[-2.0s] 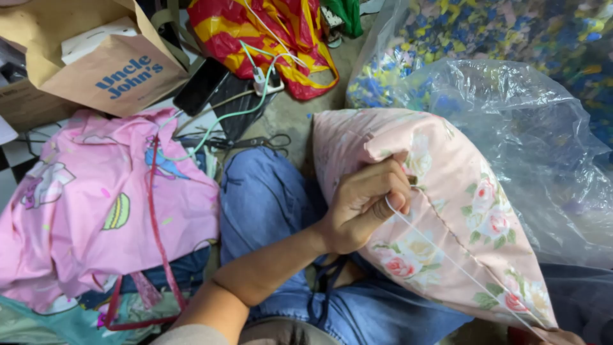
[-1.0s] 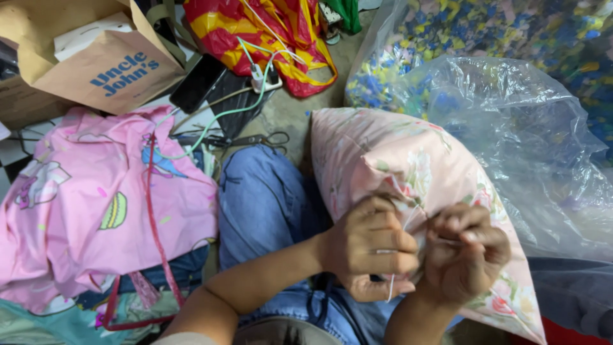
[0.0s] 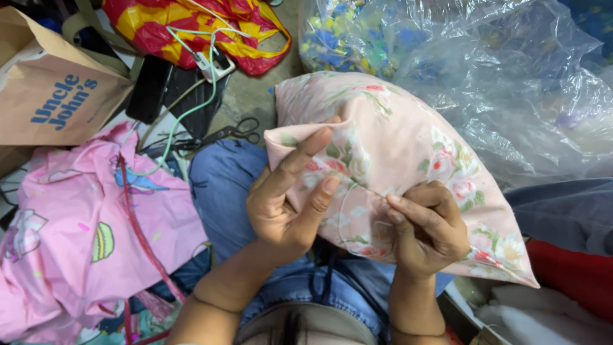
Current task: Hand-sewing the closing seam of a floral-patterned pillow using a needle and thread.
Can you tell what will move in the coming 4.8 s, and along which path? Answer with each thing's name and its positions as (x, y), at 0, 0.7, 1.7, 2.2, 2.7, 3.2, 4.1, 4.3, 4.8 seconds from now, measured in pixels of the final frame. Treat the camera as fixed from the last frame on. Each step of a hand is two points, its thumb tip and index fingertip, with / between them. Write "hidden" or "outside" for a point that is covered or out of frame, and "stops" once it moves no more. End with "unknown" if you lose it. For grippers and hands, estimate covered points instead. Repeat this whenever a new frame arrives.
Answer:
pink floral pillow: (397, 168) (387, 165) (381, 167) (382, 167) (381, 167) (380, 172) (374, 178) (374, 179) (380, 179)
sewing needle with white thread: (380, 195) (371, 189) (368, 189) (365, 191) (361, 191) (358, 192) (357, 193) (357, 193) (352, 194)
left hand: (333, 180)/(325, 136) (333, 176)/(321, 132) (330, 178)/(319, 134) (330, 179)/(320, 136) (330, 178)/(320, 135) (332, 173)/(323, 130) (319, 168)/(320, 145) (318, 168)/(319, 144) (328, 195)/(338, 180)
right hand: (390, 205)/(395, 197) (385, 196)/(391, 188) (378, 198)/(387, 193) (376, 199)/(384, 191) (372, 200)/(379, 194) (370, 200)/(374, 194) (367, 204)/(370, 198) (368, 205)/(371, 200) (364, 198)/(366, 197)

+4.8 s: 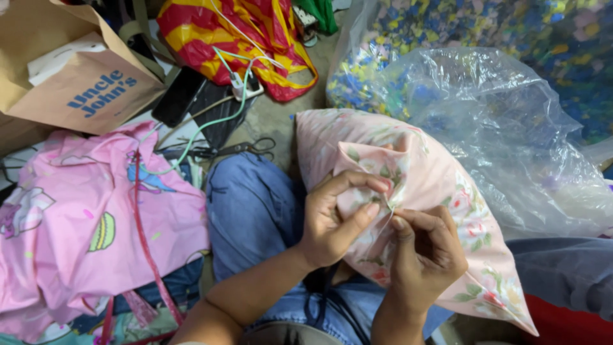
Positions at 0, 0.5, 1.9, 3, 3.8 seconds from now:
pink floral pillow: (417, 196) (411, 207) (401, 207) (433, 210) (423, 204)
sewing needle with white thread: (390, 206) (358, 178) (171, 90) (418, 264) (391, 239)
left hand: (374, 203)/(382, 191) (348, 163)/(345, 161) outside (398, 277)/(396, 274) (389, 254)/(398, 225)
right hand: (398, 212)/(398, 212) (460, 268)/(459, 255) (565, 329)/(524, 280) (448, 259)/(461, 270) (391, 244)/(389, 244)

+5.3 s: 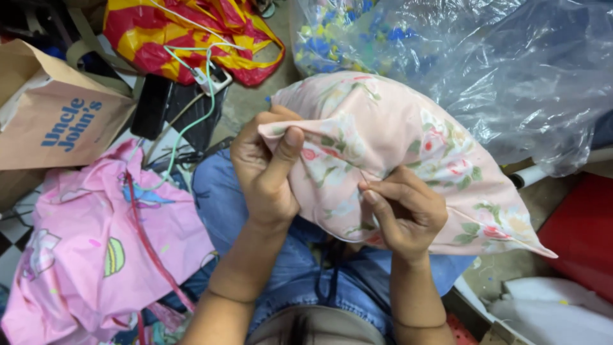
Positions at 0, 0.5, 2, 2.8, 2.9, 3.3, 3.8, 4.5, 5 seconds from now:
sewing needle with white thread: (365, 179) (361, 175) (363, 181) (358, 186) (358, 186) (356, 183) (357, 190) (363, 186) (366, 181)
left hand: (297, 129)/(298, 137) (296, 133)/(296, 144) (296, 152)/(317, 156) (318, 172)/(312, 150) (318, 173)/(312, 149) (322, 177)/(312, 153) (321, 180)/(313, 157) (336, 175)/(323, 155) (340, 177)/(326, 157)
right hand: (365, 190)/(366, 186) (363, 189)/(367, 188) (368, 188)/(374, 186) (367, 191)/(372, 187) (368, 190)/(372, 186) (365, 188)/(370, 186) (366, 192)/(370, 192) (371, 188)/(374, 188) (374, 187)/(379, 187)

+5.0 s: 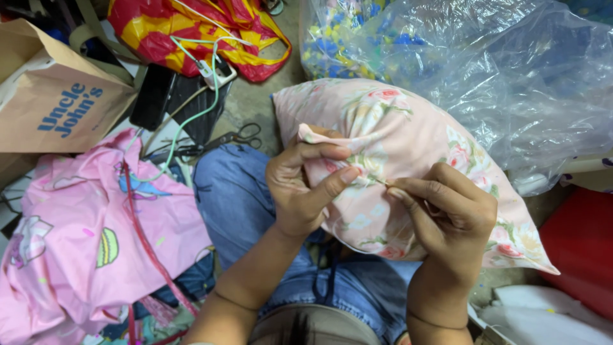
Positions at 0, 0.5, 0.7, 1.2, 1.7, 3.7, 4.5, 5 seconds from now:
pink floral pillow: (404, 165) (404, 167) (404, 166) (403, 166) (403, 163) (396, 165) (409, 177) (368, 217)
sewing needle with white thread: (379, 180) (379, 189) (379, 189) (377, 189) (369, 184) (139, 113) (309, 148) (269, 224)
left hand: (356, 175)/(343, 154) (357, 170)/(346, 155) (355, 169)/(345, 154) (356, 170)/(349, 152) (363, 182)/(364, 170) outside/(21, 14) (304, 135)/(234, 55) (275, 227)/(211, 193)
right hand: (387, 186)/(392, 186) (401, 188)/(398, 183) (399, 188)/(399, 182) (395, 192)/(396, 184) (367, 183)/(383, 181) outside/(574, 232) outside/(570, 227) (337, 277)/(364, 263)

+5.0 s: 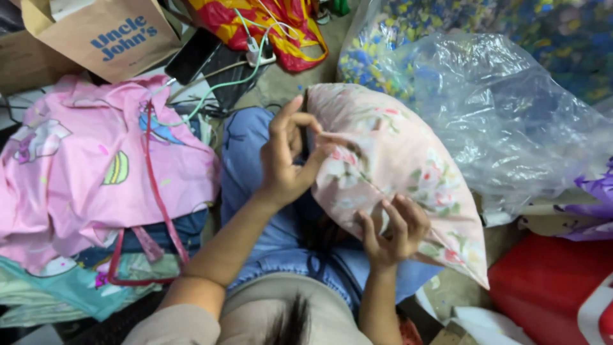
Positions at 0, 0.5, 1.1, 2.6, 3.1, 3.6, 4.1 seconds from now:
pink floral pillow: (395, 172) (406, 173) (397, 153) stops
sewing needle with white thread: (330, 139) (303, 201) (337, 179) (336, 162) (331, 144) stops
left hand: (332, 146)/(296, 98) (279, 225)/(285, 192) (295, 255)/(305, 220) (337, 175)/(343, 182) (339, 166)/(335, 152) (342, 108)/(351, 91) (344, 114)/(338, 100)
right hand: (362, 213)/(388, 203) (390, 206)/(411, 201) (327, 206)/(325, 176) (366, 202)/(339, 191) (327, 174)/(317, 189) (325, 176)/(315, 184) (333, 176)/(321, 179)

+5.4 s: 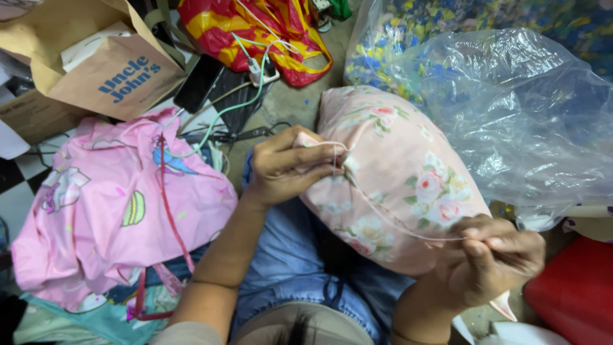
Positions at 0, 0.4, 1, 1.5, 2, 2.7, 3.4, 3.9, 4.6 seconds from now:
pink floral pillow: (397, 182) (394, 176) (399, 174) (398, 173) (404, 183) (395, 183) (409, 189) (408, 188) (389, 177)
sewing needle with white thread: (431, 238) (386, 211) (358, 174) (345, 170) (329, 161) (481, 230) (531, 315) (515, 286) (495, 250)
left hand: (340, 168)/(337, 149) (341, 166)/(337, 146) (339, 165)/(338, 148) (339, 165)/(338, 150) (335, 165)/(331, 163) (342, 166)/(345, 160) (355, 166)/(354, 164) (350, 154)/(354, 158) (311, 140)/(315, 134)
right hand: (472, 240)/(494, 243) (422, 186)/(515, 169) (373, 179)/(370, 177) (363, 178)/(356, 177) (335, 176)/(326, 164) (499, 233)/(503, 227) outside unknown

